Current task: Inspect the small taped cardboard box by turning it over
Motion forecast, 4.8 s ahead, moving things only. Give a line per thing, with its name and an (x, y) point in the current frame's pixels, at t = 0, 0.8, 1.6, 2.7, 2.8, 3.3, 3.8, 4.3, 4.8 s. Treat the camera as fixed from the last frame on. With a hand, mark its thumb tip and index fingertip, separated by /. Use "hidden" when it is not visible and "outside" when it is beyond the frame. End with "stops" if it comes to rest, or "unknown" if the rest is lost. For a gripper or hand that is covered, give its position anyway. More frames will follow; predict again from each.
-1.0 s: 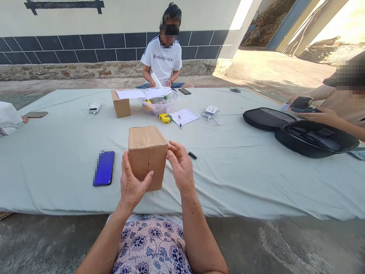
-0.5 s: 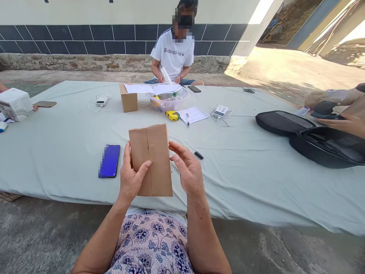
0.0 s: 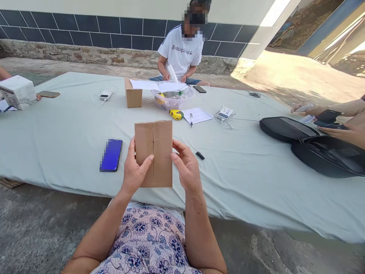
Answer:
small taped cardboard box: (154, 154) (156, 142) (152, 139) (162, 156) (163, 156) (151, 150) (158, 149) (164, 158) (162, 160)
left hand: (150, 154)/(135, 135) (145, 147)/(139, 138) (143, 142)/(135, 134) (150, 152)/(147, 137) (150, 152)/(147, 137) (139, 147)/(131, 137) (143, 153)/(132, 153) (151, 161)/(140, 140) (153, 184)/(135, 140)
right hand: (171, 153)/(170, 142) (170, 153)/(167, 140) (170, 155)/(166, 142) (177, 153)/(179, 139) (175, 154)/(179, 139) (166, 156)/(167, 142) (173, 152)/(177, 140) (186, 151)/(186, 137) (186, 152)/(183, 138)

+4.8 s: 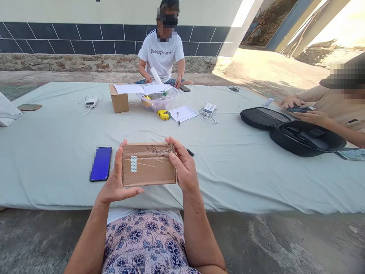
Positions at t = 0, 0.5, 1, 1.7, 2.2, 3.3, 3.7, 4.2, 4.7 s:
small taped cardboard box: (149, 164) (145, 164) (146, 165) (145, 167) (146, 166) (146, 157) (145, 150) (148, 146) (145, 151)
black marker pen: hidden (174, 152) (185, 142) (181, 168) (201, 165) (172, 149) hidden hidden hidden
left hand: (143, 189)/(119, 147) (139, 184)/(118, 143) (140, 186)/(118, 143) (139, 188)/(119, 145) (139, 187)/(119, 144) (139, 174)/(122, 140) (137, 165)/(120, 140) (88, 158)/(80, 154) (112, 167)/(98, 165)
right hand: (171, 153)/(168, 139) (171, 157)/(170, 154) (182, 152)/(181, 144) (177, 171)/(175, 165) (196, 166)/(194, 162) (174, 153)/(174, 145) (155, 161)/(167, 138) (158, 155)/(168, 142) (157, 156)/(167, 144)

